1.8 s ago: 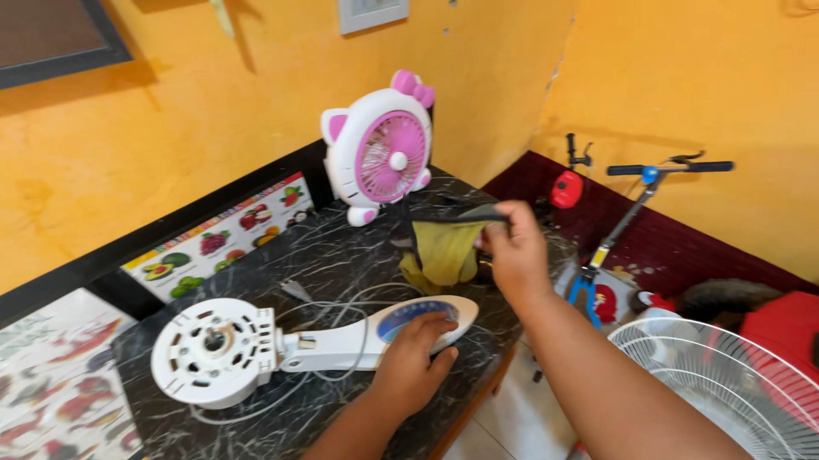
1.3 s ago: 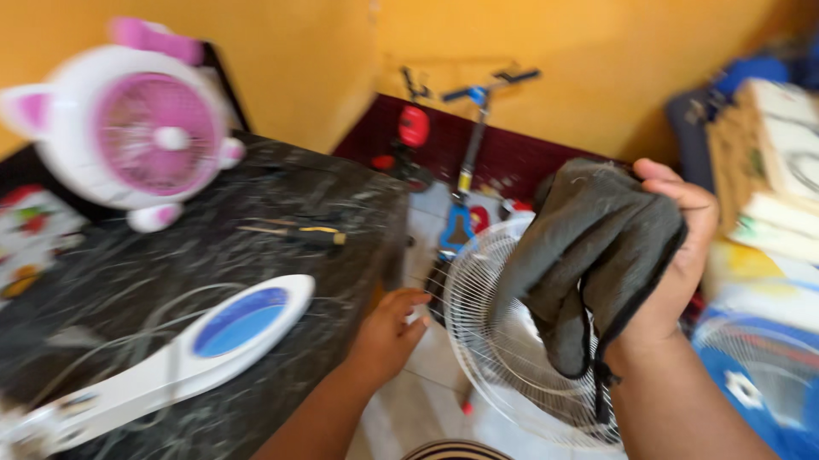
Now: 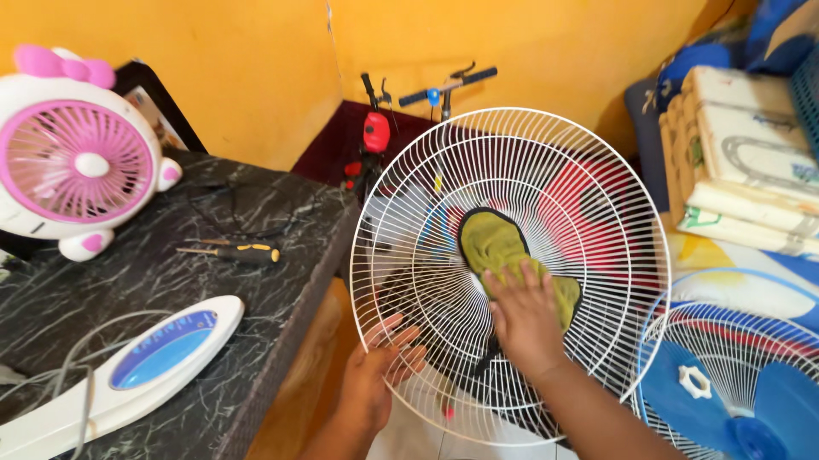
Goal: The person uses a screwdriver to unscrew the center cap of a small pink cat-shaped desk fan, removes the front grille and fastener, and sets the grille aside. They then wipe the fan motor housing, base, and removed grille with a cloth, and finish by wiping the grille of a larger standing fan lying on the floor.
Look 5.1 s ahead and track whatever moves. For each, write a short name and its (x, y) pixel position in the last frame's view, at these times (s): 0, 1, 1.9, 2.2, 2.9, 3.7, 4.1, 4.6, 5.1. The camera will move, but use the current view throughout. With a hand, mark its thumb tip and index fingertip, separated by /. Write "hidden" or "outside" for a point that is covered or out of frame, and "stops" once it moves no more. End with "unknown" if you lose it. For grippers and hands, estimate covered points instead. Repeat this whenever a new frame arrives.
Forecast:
olive-green and grey cloth: (516, 268) (437, 299) (503, 252) (552, 253) (604, 266) (619, 200) (464, 327) (443, 310) (506, 307)
large white wire fan grille: (509, 275) (599, 300) (631, 313) (580, 314) (580, 322) (615, 331) (583, 300) (585, 249) (509, 177)
left hand: (390, 346)/(396, 318) (390, 315)/(418, 300) (398, 308)/(425, 296) (397, 294)/(408, 278) (410, 323)/(418, 274) (434, 323)/(438, 274) (399, 293)/(415, 267) (390, 264)/(406, 237) (335, 246)/(349, 218)
right hand: (492, 306)/(486, 278) (420, 379)/(393, 350) (490, 320)/(476, 284) (507, 300)/(506, 256) (560, 287)/(573, 243) (575, 183)/(635, 138) (447, 391)/(415, 362) (416, 388)/(410, 328) (514, 347)/(515, 335)

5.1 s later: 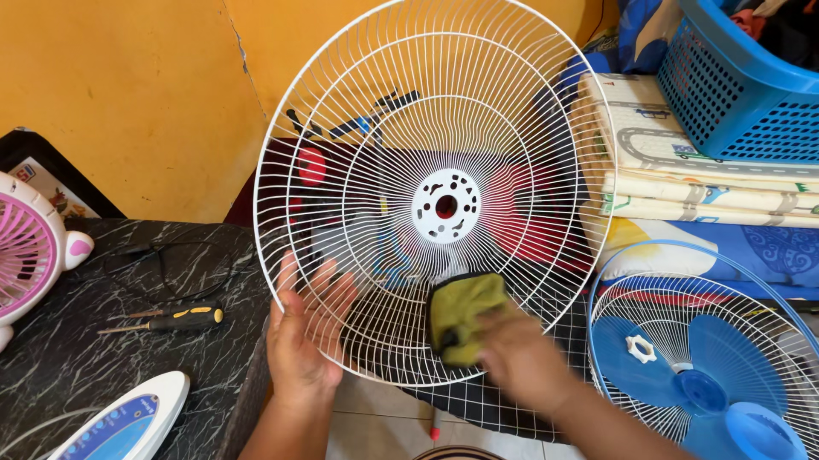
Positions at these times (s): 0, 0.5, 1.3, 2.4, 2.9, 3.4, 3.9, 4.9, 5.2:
olive-green and grey cloth: (467, 317) (511, 329) (516, 312) (501, 341) (516, 309) (522, 333) (544, 316) (507, 205) (611, 240)
large white wire fan grille: (439, 198) (443, 233) (430, 256) (483, 294) (494, 285) (493, 288) (510, 296) (522, 307) (511, 304)
left hand: (283, 292)/(294, 259) (283, 310)/(295, 274) (274, 317)/(283, 288) (315, 327)/(332, 298) (328, 309)/(341, 281) (335, 314)/(347, 281) (351, 320)/(358, 283) (377, 340)/(370, 288) (370, 347)/(363, 288)
right hand: (482, 354)/(480, 343) (535, 330)/(541, 329) (532, 300)/(538, 295) (501, 333)/(492, 303) (506, 321)/(511, 294) (517, 337)/(504, 313) (527, 295)/(531, 267) (478, 214)/(470, 177) (609, 235)/(604, 191)

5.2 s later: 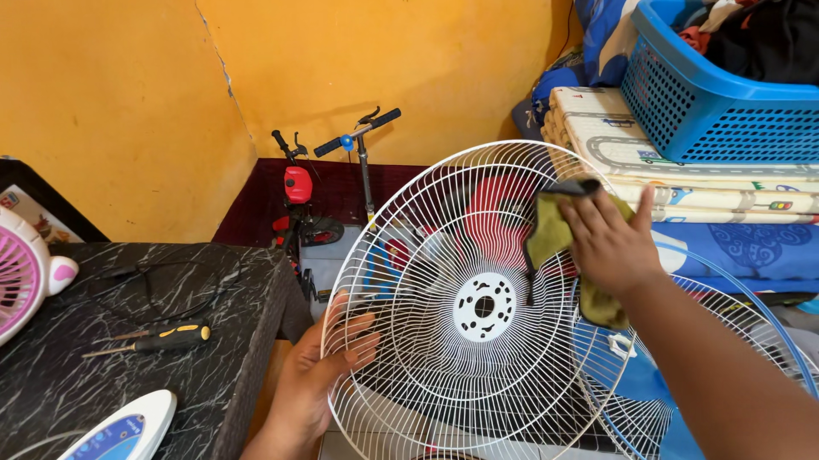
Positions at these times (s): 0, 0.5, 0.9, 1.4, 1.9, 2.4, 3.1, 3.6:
olive-green and grey cloth: (576, 243) (543, 335) (441, 396) (514, 328) (411, 388) (433, 368) (413, 393) (431, 364)
large white wire fan grille: (484, 307) (454, 303) (429, 295) (424, 305) (431, 303) (451, 343) (451, 346) (460, 342)
left hand: (351, 354)/(345, 299) (331, 357)/(322, 308) (306, 359)/(294, 314) (298, 373)/(283, 327) (336, 368)/(322, 342) (366, 398)/(355, 383) (352, 402)/(364, 395) (364, 417)/(385, 410)
right hand: (574, 238)/(566, 198) (553, 369)/(549, 333) (471, 407)/(448, 398) (528, 326)/(513, 291) (414, 413)/(389, 397) (437, 409)/(421, 380) (403, 431)/(406, 411) (426, 384)/(428, 356)

